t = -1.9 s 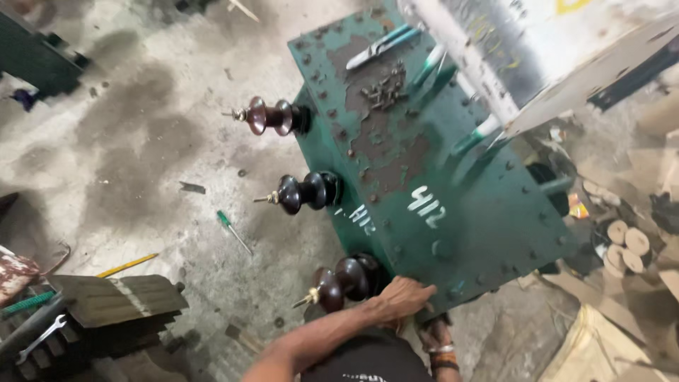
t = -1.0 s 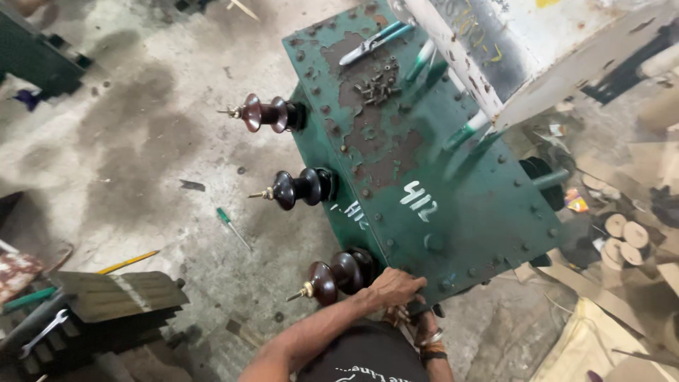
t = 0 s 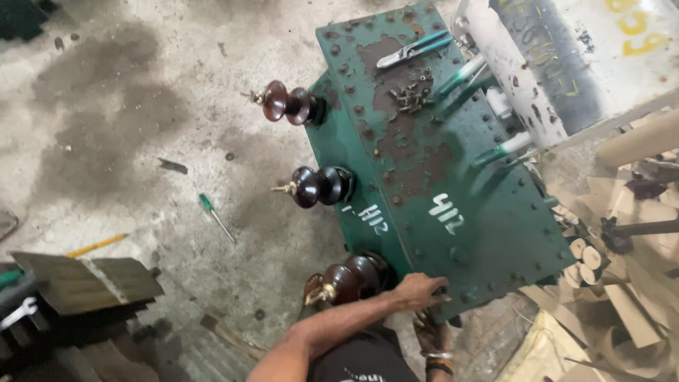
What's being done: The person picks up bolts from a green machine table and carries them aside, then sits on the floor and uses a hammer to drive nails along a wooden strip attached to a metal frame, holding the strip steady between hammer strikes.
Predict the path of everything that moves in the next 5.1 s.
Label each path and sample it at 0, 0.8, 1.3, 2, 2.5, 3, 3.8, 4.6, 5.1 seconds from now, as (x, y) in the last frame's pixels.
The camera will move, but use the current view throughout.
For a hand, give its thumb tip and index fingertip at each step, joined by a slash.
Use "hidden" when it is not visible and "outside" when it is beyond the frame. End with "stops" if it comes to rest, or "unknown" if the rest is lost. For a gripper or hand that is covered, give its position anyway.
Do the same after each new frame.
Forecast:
small handful of nuts and bolts: hidden (376, 313) (322, 281) (259, 160) (333, 110) (404, 63) (334, 109) (274, 140) (269, 171)
left hand: (448, 301)/(444, 287) (388, 302)/(393, 310) (329, 268)/(333, 275) (259, 160)/(265, 164) (317, 131)/(318, 135) (401, 70)/(411, 59) (340, 96)/(349, 103) (274, 120)/(281, 134) (274, 165)/(273, 179)
right hand: (438, 295)/(428, 289) (391, 323)/(389, 318) (375, 309)/(380, 308) (338, 156)/(347, 147) (414, 77)/(421, 55) (413, 76)/(416, 71) (393, 77)/(400, 79) (304, 124)/(303, 109) (409, 142)/(428, 132)

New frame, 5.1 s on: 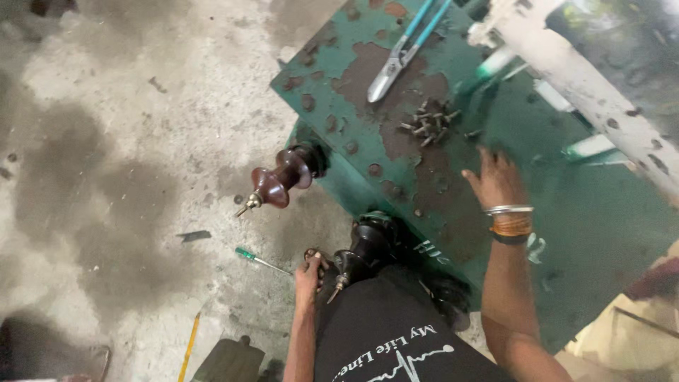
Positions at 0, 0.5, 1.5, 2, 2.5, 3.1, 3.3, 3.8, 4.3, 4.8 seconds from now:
bunch of steel bolts: (431, 122) (426, 127) (430, 126) (475, 125) (492, 165) (489, 184) (466, 163) (454, 174) (434, 177) (467, 161)
small handful of nuts and bolts: (317, 262) (323, 255) (331, 261) (349, 254) (377, 210) (411, 156) (407, 151) (399, 162) (399, 174) (421, 132)
left hand: (318, 254)/(325, 267) (320, 241)/(327, 256) (329, 247)/(335, 262) (349, 243)/(358, 238) (386, 206)/(384, 217) (410, 160)/(401, 141) (406, 155)/(398, 141) (410, 164)/(402, 154) (414, 176)/(411, 174) (428, 134)/(421, 126)
right hand: (465, 173)/(484, 148) (406, 141)/(454, 106) (425, 120)/(426, 109) (473, 120)/(476, 108) (499, 164)/(498, 152) (496, 169)/(492, 170) (456, 166)/(473, 162) (458, 166)/(453, 162) (430, 165)/(429, 167) (455, 155)/(470, 150)

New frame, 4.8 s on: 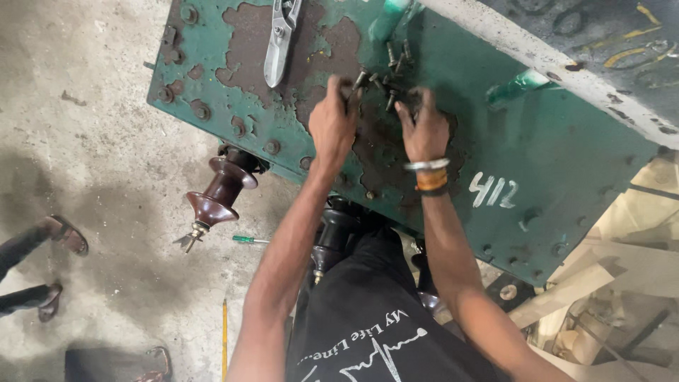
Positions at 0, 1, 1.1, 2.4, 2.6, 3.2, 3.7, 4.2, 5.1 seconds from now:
bunch of steel bolts: (414, 108) (430, 104) (430, 104) (416, 152) (409, 162) (393, 170) (404, 168) (414, 161) (417, 167)
small handful of nuts and bolts: (347, 93) (372, 94) (373, 92) (369, 157) (363, 159) (361, 161) (362, 167) (372, 167) (375, 167)
left hand: (356, 93)/(345, 85) (374, 99)/(355, 79) (375, 96)/(357, 78) (371, 148)/(383, 132) (361, 147)/(376, 124) (346, 141)/(368, 137) (364, 161)/(371, 159) (374, 162)/(375, 159) (385, 161)/(383, 162)
right hand: (397, 105)/(414, 94) (452, 90)/(426, 76) (452, 92)/(427, 73) (424, 126)/(408, 122) (409, 143)/(402, 139) (380, 165)/(382, 159) (400, 149)/(403, 148) (391, 155)/(392, 147) (401, 158)/(400, 155)

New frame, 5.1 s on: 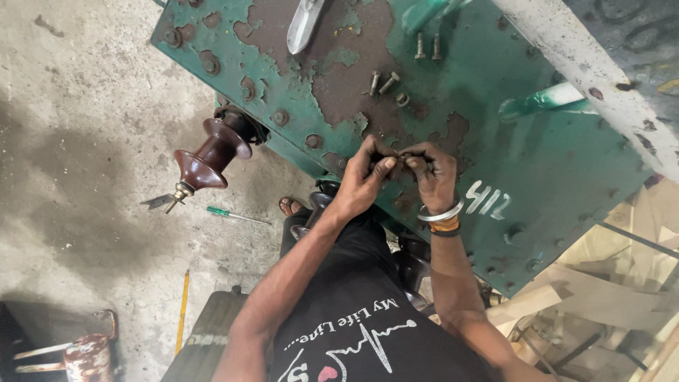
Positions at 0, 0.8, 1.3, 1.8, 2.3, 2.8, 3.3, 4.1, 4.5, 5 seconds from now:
bunch of steel bolts: (420, 169) (400, 166) (411, 103) (465, 93) (456, 108) (448, 122) (338, 157) (195, 327) (146, 362) outside
small handful of nuts and bolts: (382, 161) (374, 159) (329, 86) hidden hidden hidden (279, 201) (181, 346) outside outside
left hand: (393, 157)/(390, 158) (380, 158)/(376, 160) (330, 82)/(328, 72) (353, 100)/(348, 108) (398, 67)/(395, 66) (381, 78)/(381, 83) (284, 203)/(283, 190) (177, 353)/(178, 335) outside outside
right hand: (407, 157)/(405, 154) (397, 148)/(395, 161) (395, 108)/(415, 94) (484, 52)/(476, 72) (393, 51)/(419, 47) (459, 88)/(446, 108) (330, 135)/(331, 144) (167, 335)/(177, 333) (126, 374)/(136, 370) outside

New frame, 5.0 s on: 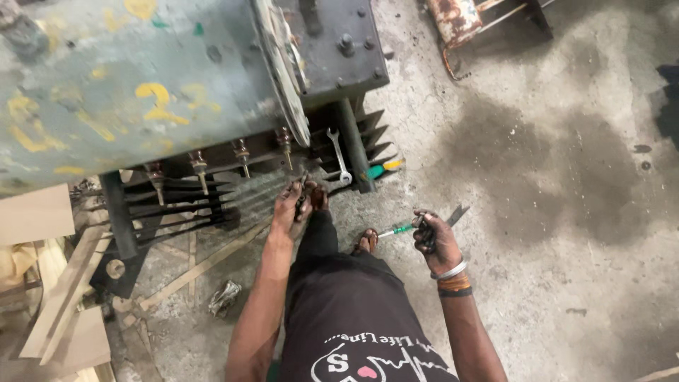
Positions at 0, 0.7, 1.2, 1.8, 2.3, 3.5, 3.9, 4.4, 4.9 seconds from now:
bunch of steel bolts: (425, 235) (386, 176) (368, 95) (303, 47) hidden (295, 38) stops
small handful of nuts and bolts: (302, 197) hidden hidden hidden hidden hidden (324, 82) (270, 16) hidden
left hand: (296, 183)/(306, 179) (307, 112)/(305, 103) (302, 113)/(297, 103) (315, 102)/(306, 88) (319, 106)/(310, 91) (296, 73)/(277, 69) (300, 94)/(306, 67) (276, 17)/(269, 2) (301, 40)/(276, 16)
right hand: (429, 217)/(419, 213) (389, 151)/(380, 150) (364, 76)/(359, 81) (309, 46)/(287, 14) (337, 35)/(326, 19) (345, 17)/(328, 4) (466, 94)/(463, 97) (490, 103)/(485, 108) (496, 105)/(490, 109)

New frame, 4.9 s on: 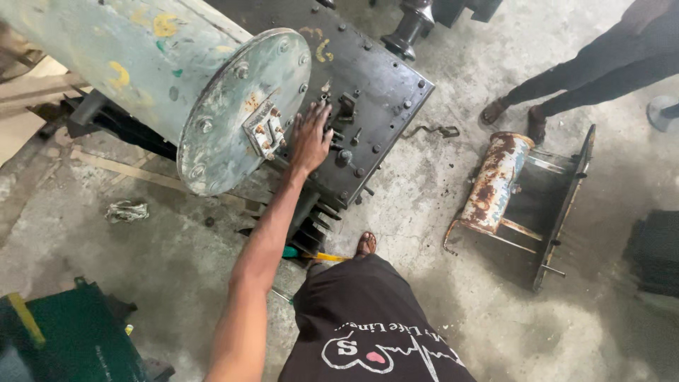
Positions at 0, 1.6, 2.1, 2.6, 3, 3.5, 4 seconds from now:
left hand: (332, 131)/(329, 103) (265, 79)/(241, 41) unknown
right hand: (423, 307)/(419, 306) (515, 316)/(506, 313) (481, 333)/(477, 330) (512, 285)/(508, 285) (475, 331)/(467, 328) outside outside

